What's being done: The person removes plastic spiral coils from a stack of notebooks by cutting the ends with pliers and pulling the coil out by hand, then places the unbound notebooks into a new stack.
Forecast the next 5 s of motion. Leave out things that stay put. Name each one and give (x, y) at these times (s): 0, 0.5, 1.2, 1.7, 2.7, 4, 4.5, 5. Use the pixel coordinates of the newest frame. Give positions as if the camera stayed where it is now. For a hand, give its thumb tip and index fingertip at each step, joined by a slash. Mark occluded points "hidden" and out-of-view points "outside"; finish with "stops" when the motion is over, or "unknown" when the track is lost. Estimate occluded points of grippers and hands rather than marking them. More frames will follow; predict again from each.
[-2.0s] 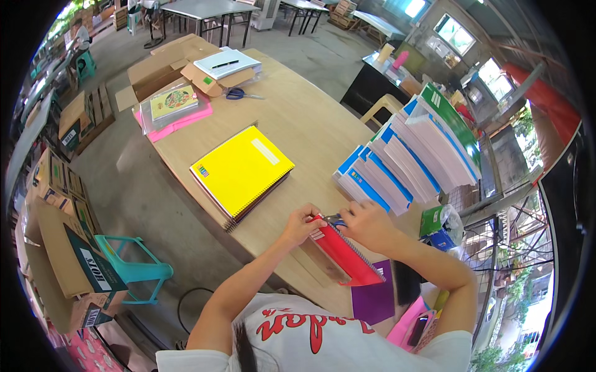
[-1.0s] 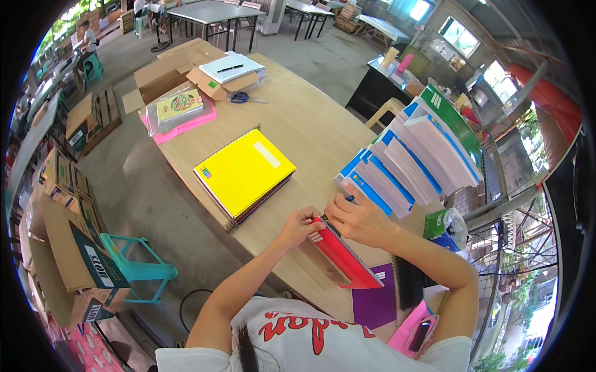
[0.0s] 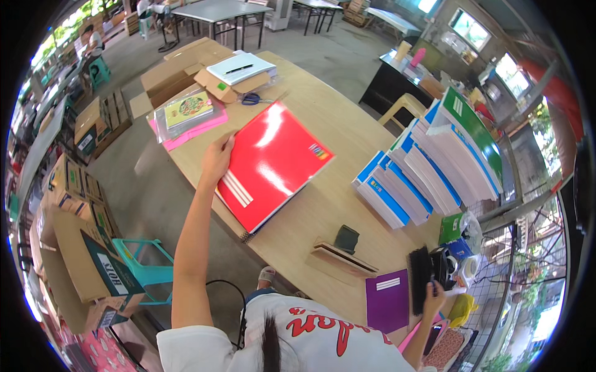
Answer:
red spiral notebook: (272, 166) (265, 180) (342, 214) stops
green notebook: (473, 130) (473, 130) (480, 137) (484, 145) (480, 144) (483, 141) (486, 131) (485, 130)
blue-handled pliers: (434, 285) (402, 299) (405, 303) stops
left hand: (233, 138)/(236, 131) (233, 158)/(234, 151) (494, 162)/(512, 167) (508, 141)/(510, 127) (473, 113)/(478, 96) (493, 177)/(499, 179) stops
right hand: (430, 284)/(435, 281) (397, 299)/(407, 296) (423, 287)/(434, 282) (420, 312)/(430, 307) (533, 184)/(526, 180) (458, 291)/(458, 287) (497, 181)/(503, 178) (492, 181)/(507, 174)

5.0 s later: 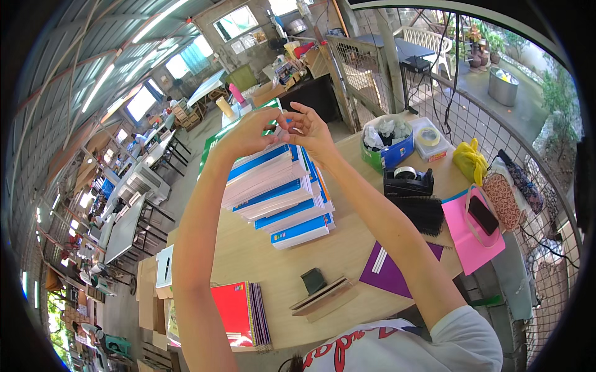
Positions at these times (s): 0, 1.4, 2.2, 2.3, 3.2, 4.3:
green notebook: (228, 138) (223, 146) (218, 147) (216, 148) (217, 147) (240, 142)
left hand: (271, 138)/(281, 129) (269, 138)/(265, 107) (268, 136)/(267, 129) (269, 137)/(267, 129) (266, 138)/(270, 129) (272, 160)/(277, 147)
right hand: (282, 140)/(291, 105) (277, 127)/(278, 115) (277, 132)/(281, 111) (274, 134)/(279, 112) (279, 138)/(281, 111) (284, 153)/(291, 128)

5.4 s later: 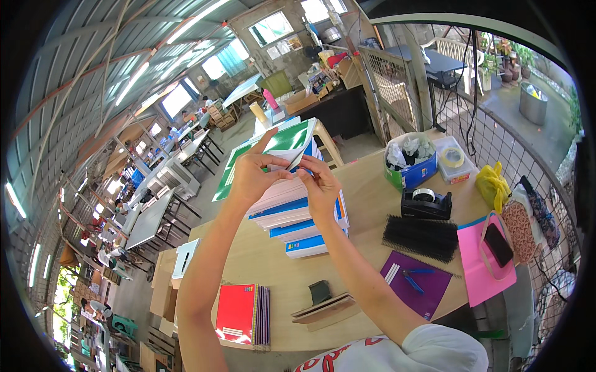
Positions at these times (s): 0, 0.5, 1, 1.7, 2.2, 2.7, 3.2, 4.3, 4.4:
green notebook: (261, 151) (260, 151) (249, 139) (226, 219) (272, 314) (324, 299) (318, 309) (301, 312) (300, 312)
left hand: (288, 178)/(286, 161) (286, 177)/(286, 161) (234, 145)/(230, 127) (206, 262)/(202, 248) (265, 328)/(261, 321) (306, 326)/(288, 310) (302, 326)/(283, 311) (341, 310)/(340, 308) (341, 310)/(340, 308)
right hand: (297, 172)/(302, 162) (294, 172)/(309, 151) (306, 168)/(304, 157) (275, 214)/(270, 188) (295, 305)/(290, 295) (348, 300)/(346, 285) (343, 310)/(345, 299) (361, 300)/(352, 298) (362, 300)/(352, 298)

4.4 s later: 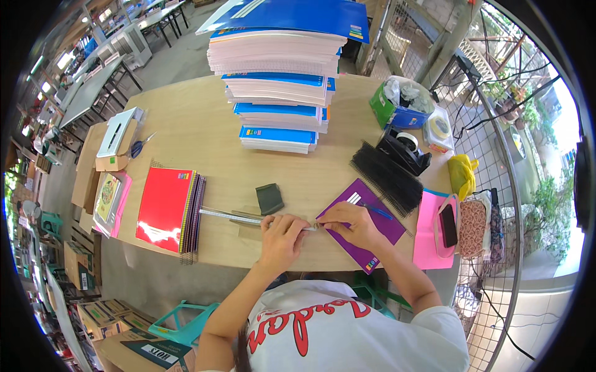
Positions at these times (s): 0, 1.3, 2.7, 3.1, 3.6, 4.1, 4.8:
green notebook: (253, 221) (238, 213) (223, 243) (231, 246) (211, 238) (204, 231) (199, 223)
dark green rubber pad: (269, 198) (271, 196) (297, 203) (282, 199) (275, 196) (248, 200) (235, 191)
black spiral coil: (333, 226) (312, 225) (299, 223) (282, 218) (268, 215) (267, 219) (264, 209)
left hand: (304, 230)/(305, 227) (316, 233)/(311, 225) (287, 229)/(273, 205) (266, 222)/(247, 215) (256, 216)/(222, 199) (255, 217)/(225, 199) (236, 213)/(211, 195)
right hand: (331, 224)/(323, 218) (286, 206)/(266, 191) (314, 214)/(300, 202) (296, 212)/(285, 199) (280, 205)/(267, 194) (265, 208)/(251, 194) (245, 203)/(235, 192)

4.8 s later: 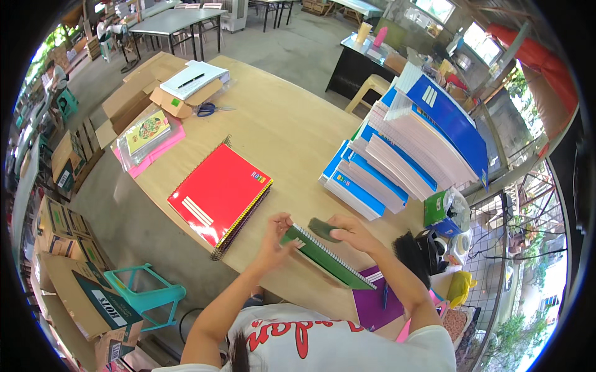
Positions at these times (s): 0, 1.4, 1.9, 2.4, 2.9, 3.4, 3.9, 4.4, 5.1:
green notebook: (328, 259) (330, 264) (335, 264) (325, 232) (219, 187) (227, 190) stops
dark blue notebook: (451, 121) (451, 121) (451, 121) (451, 121) (451, 121) (451, 121) (451, 121) (444, 103) (333, 210)
blue-handled pliers: (386, 294) (326, 213) (312, 234) (411, 206) (275, 167) (278, 178) (361, 252) (364, 256) (364, 256)
black spiral coil: (333, 255) (332, 256) (338, 253) (282, 231) (241, 213) (244, 220) hidden hidden hidden
left hand: (304, 245)/(289, 216) (303, 236)/(300, 218) (306, 235)/(296, 208) (283, 231)/(263, 205) (185, 169)/(185, 162) (190, 183)/(191, 173) (450, 140)/(459, 114) (426, 81)/(410, 66) (283, 202)/(276, 175)
right hand: (322, 242)/(314, 227) (325, 229)/(317, 220) (320, 243)/(324, 230) (361, 219)/(374, 193) (265, 173)/(274, 159) (266, 185)/(279, 173) (356, 257)/(367, 244) (471, 138)/(484, 137) (372, 237)/(375, 226)

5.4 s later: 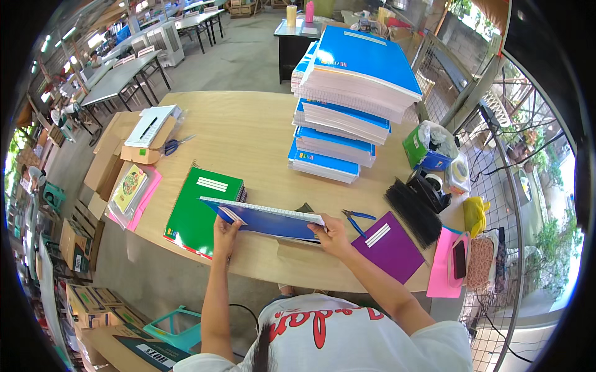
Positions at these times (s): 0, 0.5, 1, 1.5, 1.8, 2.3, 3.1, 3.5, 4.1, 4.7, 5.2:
dark blue notebook: (267, 219) (273, 223) (311, 241) (308, 237) (302, 238) (310, 244) (307, 244) (309, 242) (311, 239) (302, 237) (302, 235)
dark green rubber pad: (304, 208) (304, 208) (304, 208) (304, 208) (304, 208) (304, 208) (304, 208) (304, 208) (304, 208) (296, 214) (368, 245)
black spiral coil: hidden hidden hidden hidden hidden hidden (394, 251) (391, 256) (395, 254) (377, 256) (362, 258)
left hand: (241, 219)/(233, 206) (247, 224)/(239, 211) (283, 250)/(276, 223) (280, 238)/(260, 216) (339, 247)/(343, 230) (337, 259)/(347, 253) (342, 265)/(349, 261) (345, 262)/(352, 259) (351, 253)/(354, 246) (359, 257)/(359, 250) (341, 252)/(343, 247)
right hand: (309, 225)/(307, 217) (318, 233)/(316, 223) (335, 258)/(342, 243) (331, 254)/(340, 241) (337, 253)/(344, 242) (399, 210)/(403, 206) (371, 262)/(364, 257) (364, 267)/(363, 260) (357, 259)/(362, 249) (296, 224)/(299, 207) (367, 248)/(357, 239)

